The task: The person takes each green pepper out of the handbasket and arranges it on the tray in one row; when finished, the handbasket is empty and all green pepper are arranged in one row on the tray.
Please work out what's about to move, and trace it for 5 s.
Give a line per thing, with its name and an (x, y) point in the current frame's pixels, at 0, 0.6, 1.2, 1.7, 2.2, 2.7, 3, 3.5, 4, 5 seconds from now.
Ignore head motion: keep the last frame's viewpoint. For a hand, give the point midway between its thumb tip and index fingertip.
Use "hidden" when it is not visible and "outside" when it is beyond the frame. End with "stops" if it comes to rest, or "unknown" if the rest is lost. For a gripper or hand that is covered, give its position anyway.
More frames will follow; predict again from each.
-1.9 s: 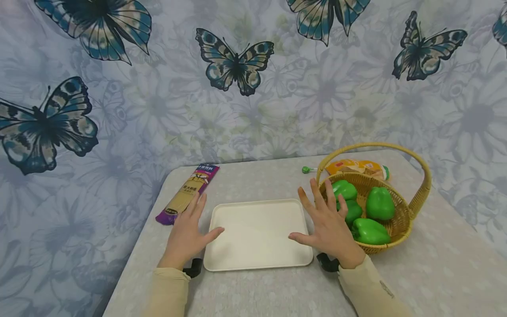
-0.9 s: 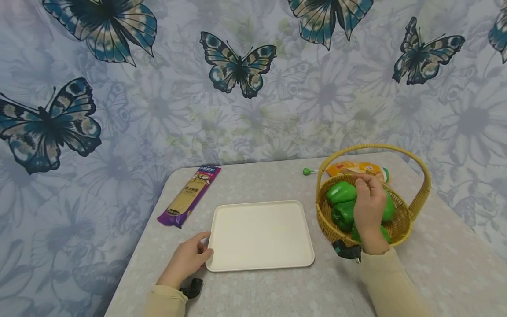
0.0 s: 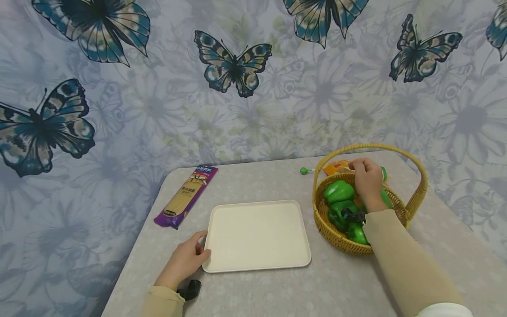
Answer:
right hand: (346, 163) (339, 176) (331, 173) (330, 176) (323, 179) (321, 182) (319, 186) (322, 187) (322, 184) (327, 179)

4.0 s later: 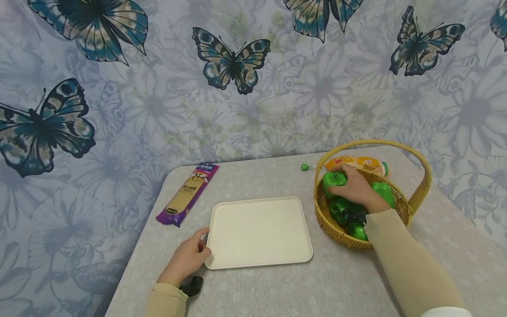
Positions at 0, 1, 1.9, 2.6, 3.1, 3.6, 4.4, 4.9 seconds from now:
green bell pepper: (334, 183) (340, 182) (251, 210) (221, 205) (219, 206) stops
right hand: (322, 180) (327, 176) (239, 209) (210, 202) (207, 204) (207, 204) (227, 194) (279, 196)

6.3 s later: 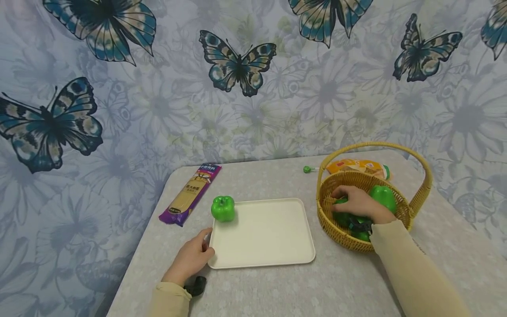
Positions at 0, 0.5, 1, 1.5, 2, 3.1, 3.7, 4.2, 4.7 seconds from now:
dark green bell pepper: (343, 211) (342, 207) (341, 206) (341, 203) (340, 202) stops
right hand: (324, 202) (327, 194) (325, 197) (330, 189) (335, 187) (329, 194) stops

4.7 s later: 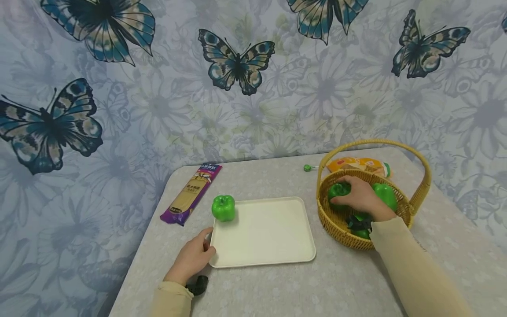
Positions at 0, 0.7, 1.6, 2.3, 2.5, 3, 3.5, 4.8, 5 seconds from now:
dark green bell pepper: (339, 194) (341, 194) (254, 214) (247, 208) stops
green bell pepper: (385, 197) (385, 197) (385, 197) (385, 197) (385, 197) (385, 197) (385, 197) (375, 205) (375, 205)
right hand: (327, 190) (325, 188) (241, 212) (235, 203) (234, 205) (239, 203) (280, 193) (354, 182) (357, 184)

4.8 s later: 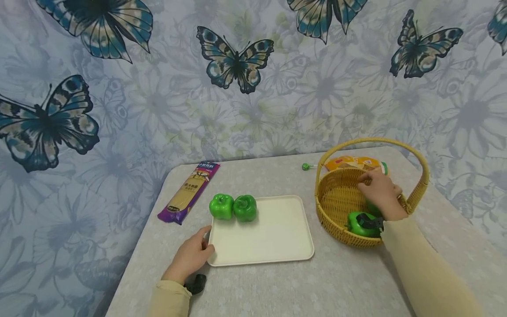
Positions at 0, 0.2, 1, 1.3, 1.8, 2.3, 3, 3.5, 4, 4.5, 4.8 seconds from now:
green bell pepper: (373, 204) (373, 204) (350, 196) (349, 196) (350, 196) (349, 196) (346, 194) (347, 193) (348, 192) stops
right hand: (352, 181) (355, 183) (344, 181) (341, 183) (336, 188) (337, 187) (340, 181) (338, 181) (336, 185) (335, 185) (336, 180)

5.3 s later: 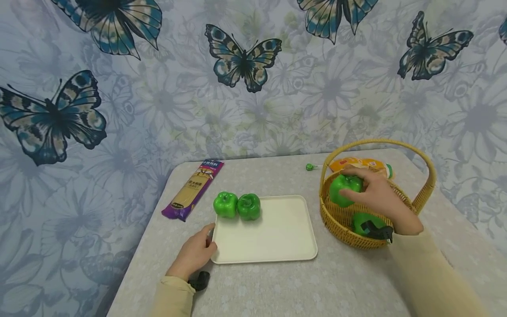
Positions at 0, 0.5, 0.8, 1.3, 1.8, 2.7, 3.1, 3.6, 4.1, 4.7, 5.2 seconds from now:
green bell pepper: (345, 190) (300, 212) (281, 209) (275, 204) stops
long green bell pepper: (368, 225) (368, 225) (368, 225) (368, 225) (368, 225) (368, 225) (368, 225) (368, 225) (368, 225) (361, 215) (359, 214)
right hand: (334, 181) (288, 207) (268, 205) (263, 200) (263, 200) (292, 197) (330, 180) (330, 202) (332, 204) (337, 190) (338, 190)

